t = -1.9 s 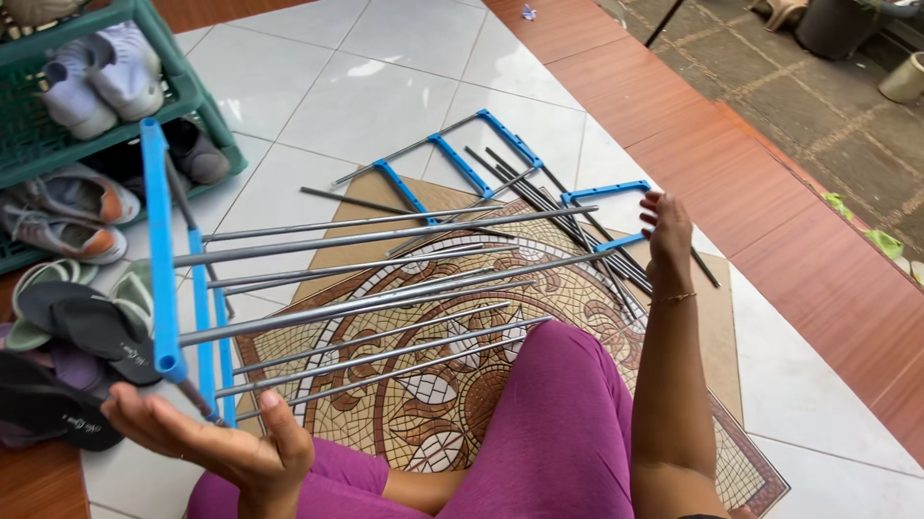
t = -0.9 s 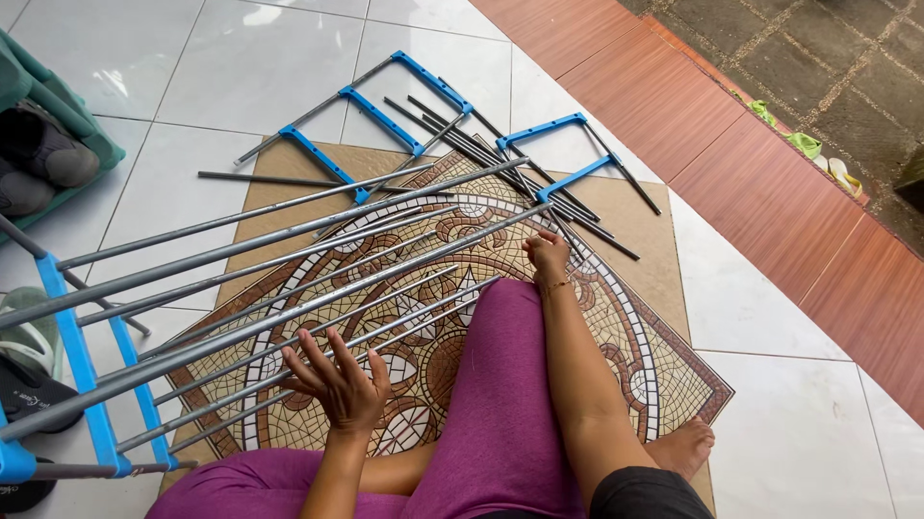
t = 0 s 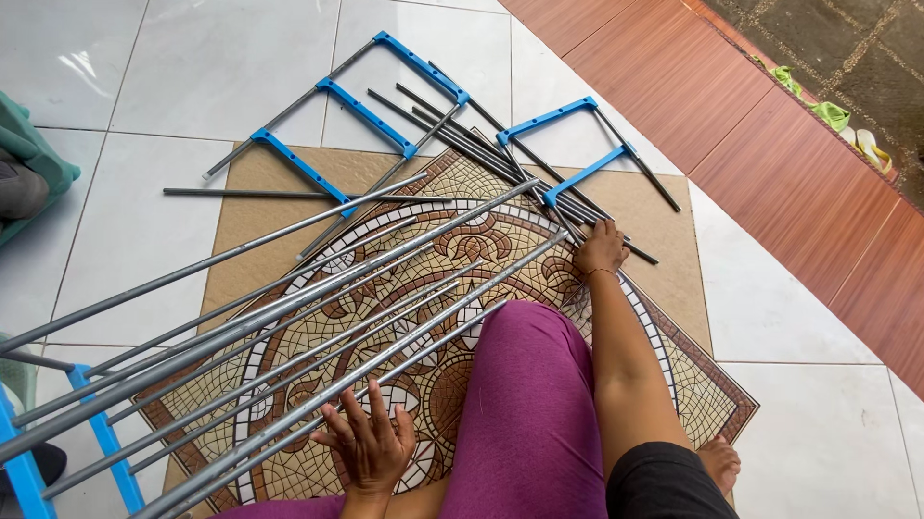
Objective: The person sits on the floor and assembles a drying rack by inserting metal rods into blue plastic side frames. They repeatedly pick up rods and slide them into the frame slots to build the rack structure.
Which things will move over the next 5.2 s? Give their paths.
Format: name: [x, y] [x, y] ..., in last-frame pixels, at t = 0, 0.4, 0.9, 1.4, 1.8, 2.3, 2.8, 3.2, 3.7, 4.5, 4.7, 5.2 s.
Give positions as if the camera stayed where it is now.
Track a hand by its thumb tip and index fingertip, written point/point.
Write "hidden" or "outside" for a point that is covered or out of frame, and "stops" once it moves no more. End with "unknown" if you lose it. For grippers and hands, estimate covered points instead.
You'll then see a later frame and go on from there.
partly assembled blue rack with metal rods: [245, 346] [240, 361] [221, 373] [226, 361] [256, 358] [252, 379] [219, 458] [219, 458] [219, 458] [252, 401] [248, 382] [221, 397]
long metal rod: hidden [545, 212] [596, 238] [637, 236] [668, 240] [562, 174] [342, 313] [293, 361] [373, 382] [357, 250] [313, 200] [288, 220]
left hand: [399, 409]/[369, 385] [398, 406]/[371, 383] [396, 411]/[367, 389] [387, 415]/[353, 394] [379, 419]/[342, 399] [363, 438]/[319, 420] outside/[116, 449] [50, 488]/[119, 441] [101, 450]/[172, 424] outside outside outside
right hand: [593, 237]/[599, 221] [576, 244]/[581, 238] [610, 253]/[614, 248] [665, 240]/[655, 243] [704, 246]/[684, 249] [633, 228]/[640, 219] [503, 303]/[498, 286] [479, 293]/[475, 265] [300, 413]/[250, 392] [221, 284]/[192, 251] [167, 274]/[151, 254] [125, 303]/[101, 279]

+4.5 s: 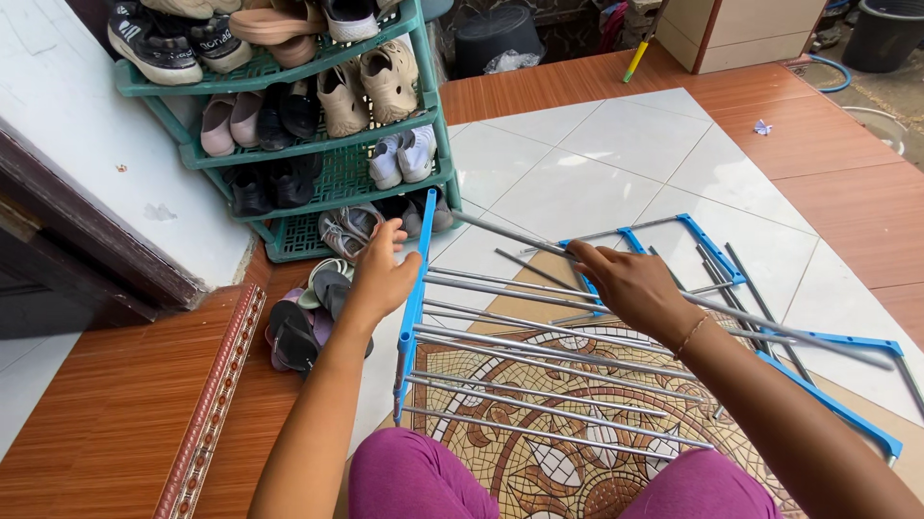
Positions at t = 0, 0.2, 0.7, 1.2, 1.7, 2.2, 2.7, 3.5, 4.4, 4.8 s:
partly assembled blue rack with metal rods: [534, 353] [527, 345] [526, 337] [520, 334] [523, 331] stops
long metal rod: [671, 291] [666, 247] [639, 252] [601, 253] [586, 263] [575, 262] [590, 254] [587, 262] [595, 255] [582, 262]
left hand: [414, 252]/[399, 219] [423, 256]/[406, 227] [421, 263]/[412, 222] [418, 271]/[407, 230] [421, 270]/[413, 230] [421, 268]/[415, 230] [422, 267]/[408, 229] [425, 274]/[411, 240] [434, 279]/[415, 235] [435, 281]/[415, 237]
right hand: [579, 271]/[571, 248] [561, 251]/[558, 239] [532, 256]/[525, 240] [525, 258]/[515, 245] [525, 267]/[517, 257] [521, 266]/[514, 258] [520, 261]/[525, 256] [518, 266]/[526, 262] [512, 260]/[535, 265] [507, 261]/[529, 276]

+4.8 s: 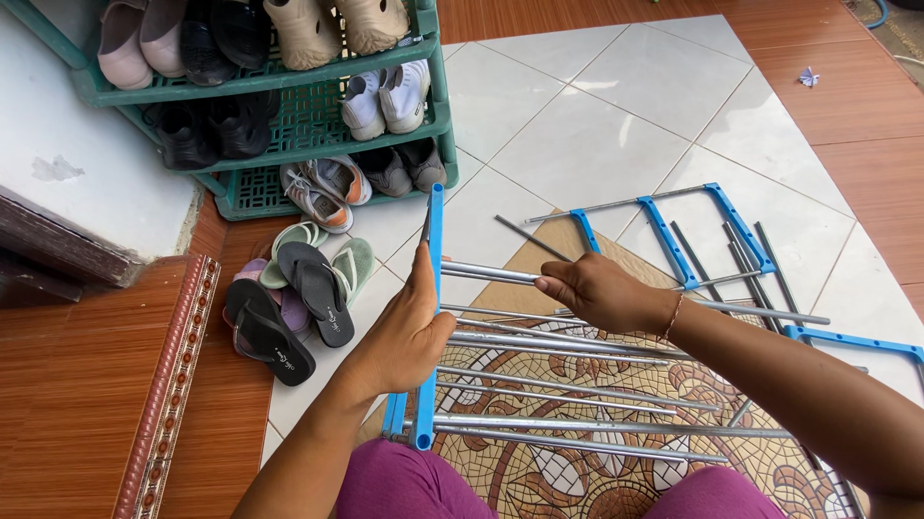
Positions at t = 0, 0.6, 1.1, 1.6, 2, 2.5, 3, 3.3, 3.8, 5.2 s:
partly assembled blue rack with metal rods: [556, 372] [555, 367] [551, 374] [573, 393] [603, 395] [589, 382] [580, 380] [604, 388] [516, 346] [560, 434]
long metal rod: hidden hidden hidden hidden hidden hidden hidden hidden [771, 359] outside
left hand: [445, 311]/[416, 244] [440, 307]/[419, 239] [445, 308]/[412, 239] [443, 371]/[400, 296] [474, 435]/[436, 377] [456, 418]/[432, 375] [430, 420]/[402, 374] [529, 499]/[475, 481] [627, 496]/[650, 474] outside
right hand: [538, 283]/[561, 299] [535, 277]/[552, 293] [589, 286]/[597, 241] outside [904, 450]/[866, 410] [895, 467]/[864, 440] [820, 437]/[819, 438] [813, 438]/[835, 429] [796, 441]/[818, 436] outside

